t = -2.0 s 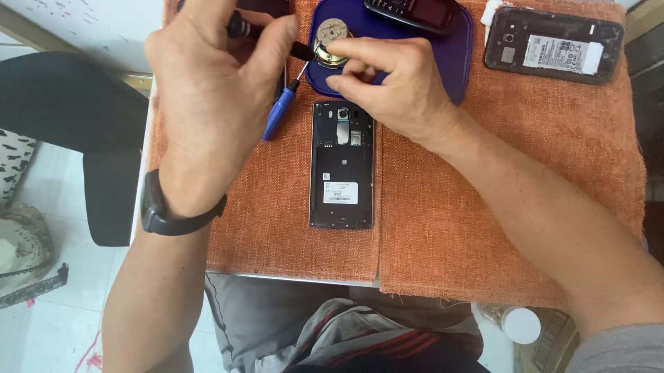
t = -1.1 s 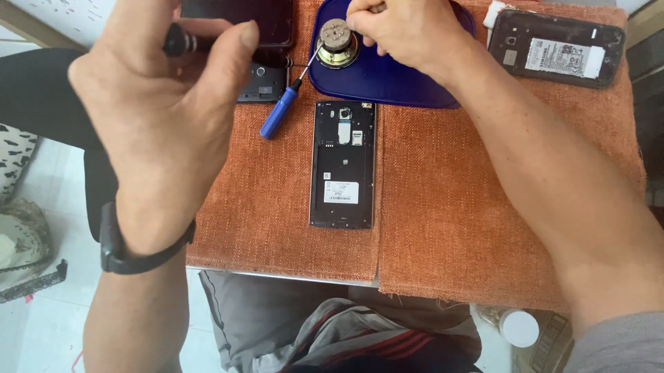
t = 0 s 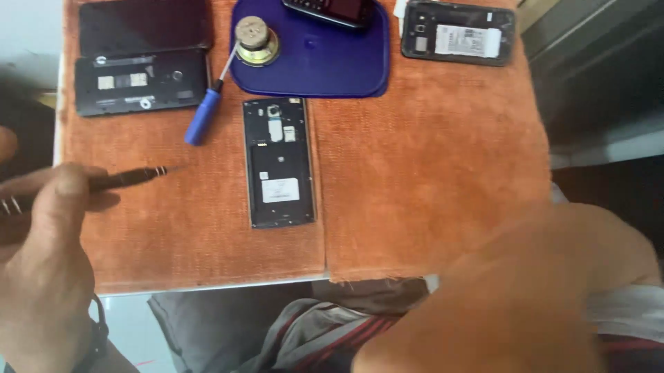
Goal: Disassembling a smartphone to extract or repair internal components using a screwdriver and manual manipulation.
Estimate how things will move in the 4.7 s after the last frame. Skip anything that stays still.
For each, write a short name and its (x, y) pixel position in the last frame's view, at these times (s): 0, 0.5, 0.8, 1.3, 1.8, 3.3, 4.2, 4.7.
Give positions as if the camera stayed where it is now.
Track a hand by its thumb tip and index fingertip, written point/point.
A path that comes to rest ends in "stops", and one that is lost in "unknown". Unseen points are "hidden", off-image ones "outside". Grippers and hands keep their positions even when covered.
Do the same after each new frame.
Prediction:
black precision screwdriver: (91, 184) (91, 241) (200, 248) (230, 227) (233, 226) hidden hidden hidden
left hand: (69, 163)/(39, 146) (96, 220)/(29, 194) (237, 229)/(197, 201) (258, 218)/(234, 188) (256, 216)/(241, 184) (276, 202)/(263, 191) (269, 205)/(275, 194) (275, 210)/(278, 178)

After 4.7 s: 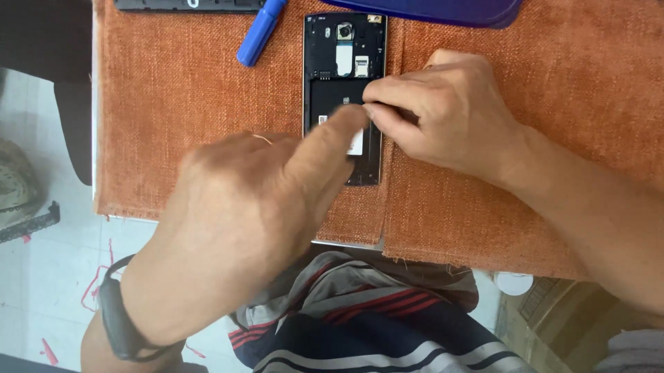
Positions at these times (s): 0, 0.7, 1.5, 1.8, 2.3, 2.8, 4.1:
left hand: (335, 156)/(348, 113) (323, 163)/(335, 110) (329, 152)/(347, 137) (320, 159)/(342, 132) (320, 165)/(344, 110) (294, 161)/(306, 180) (339, 139)/(317, 144)

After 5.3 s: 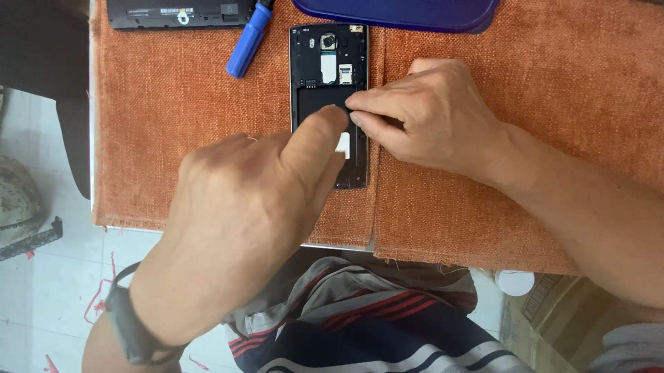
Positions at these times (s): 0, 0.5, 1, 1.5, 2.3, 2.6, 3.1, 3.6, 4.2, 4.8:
left hand: (325, 144)/(335, 122) (298, 175)/(362, 127) (290, 177)/(321, 164) (322, 151)/(313, 142) (273, 200)/(336, 186) (303, 165)/(331, 163) (303, 158)/(299, 168) (278, 172)/(332, 111) (303, 173)/(273, 186) (266, 192)/(269, 210)

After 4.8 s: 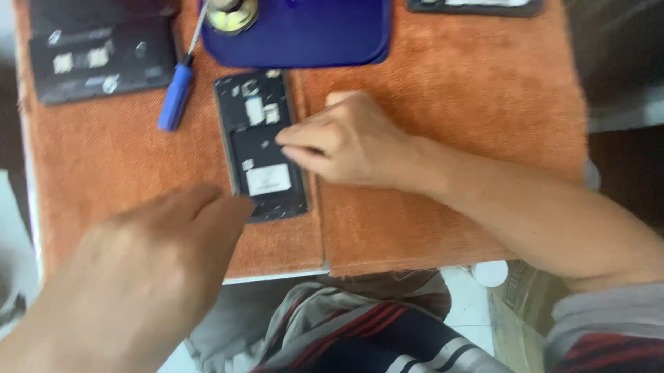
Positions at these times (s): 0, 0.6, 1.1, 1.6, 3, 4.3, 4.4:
black precision screwdriver: hidden (34, 297) (29, 291) (23, 286) hidden hidden hidden
left hand: (208, 232)/(212, 249) (202, 234)/(233, 232) (210, 213)/(241, 208) (222, 206)/(219, 218) (230, 214)/(237, 217) (213, 242)/(223, 245) (222, 232)/(225, 236)

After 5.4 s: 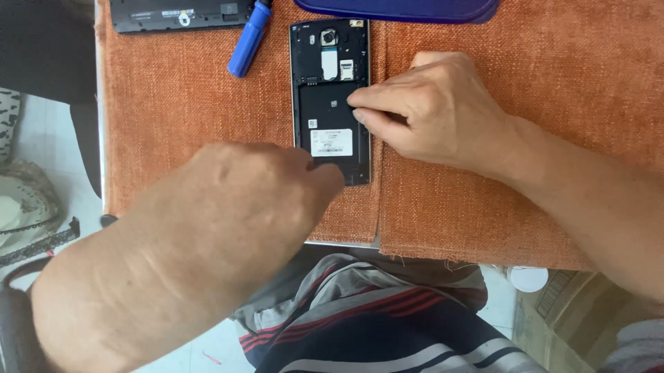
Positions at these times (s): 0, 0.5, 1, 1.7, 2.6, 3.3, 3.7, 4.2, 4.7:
black precision screwdriver: (109, 221) (106, 212) (117, 223) (111, 225) hidden (111, 213) (104, 217) (119, 222) (125, 229)
left hand: (272, 199)/(303, 196) (290, 161)/(281, 183) (276, 198)/(305, 205) (264, 195)/(289, 204) (316, 163)/(258, 198) (333, 159)/(268, 180) (298, 166)/(259, 200) (290, 180)/(285, 193) (282, 195)/(293, 205)

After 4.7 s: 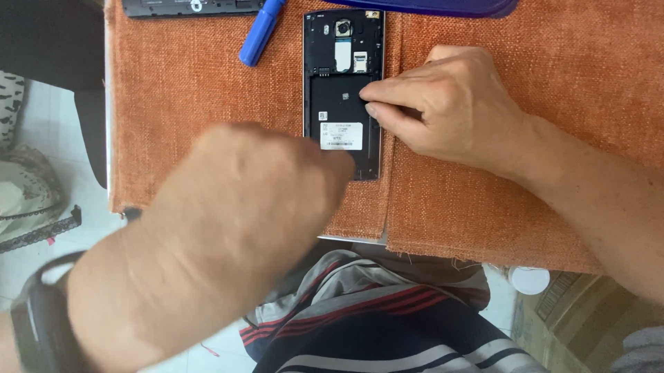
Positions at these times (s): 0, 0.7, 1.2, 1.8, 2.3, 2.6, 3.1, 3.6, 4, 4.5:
black precision screwdriver: (132, 213) (131, 216) (114, 198) (131, 224) (114, 204) (126, 218) (128, 189) hidden hidden hidden
left hand: (290, 185)/(301, 195) (291, 185)/(307, 192) (304, 164)/(274, 181) (279, 194)/(312, 199) (267, 179)/(293, 187) (278, 183)/(299, 198) (281, 153)/(282, 176) (334, 152)/(344, 151) (308, 154)/(327, 139) (335, 156)/(344, 136)
right hand: (371, 92)/(366, 98) (369, 96)/(364, 95) (370, 94)/(364, 98) (372, 94)/(368, 83) stops

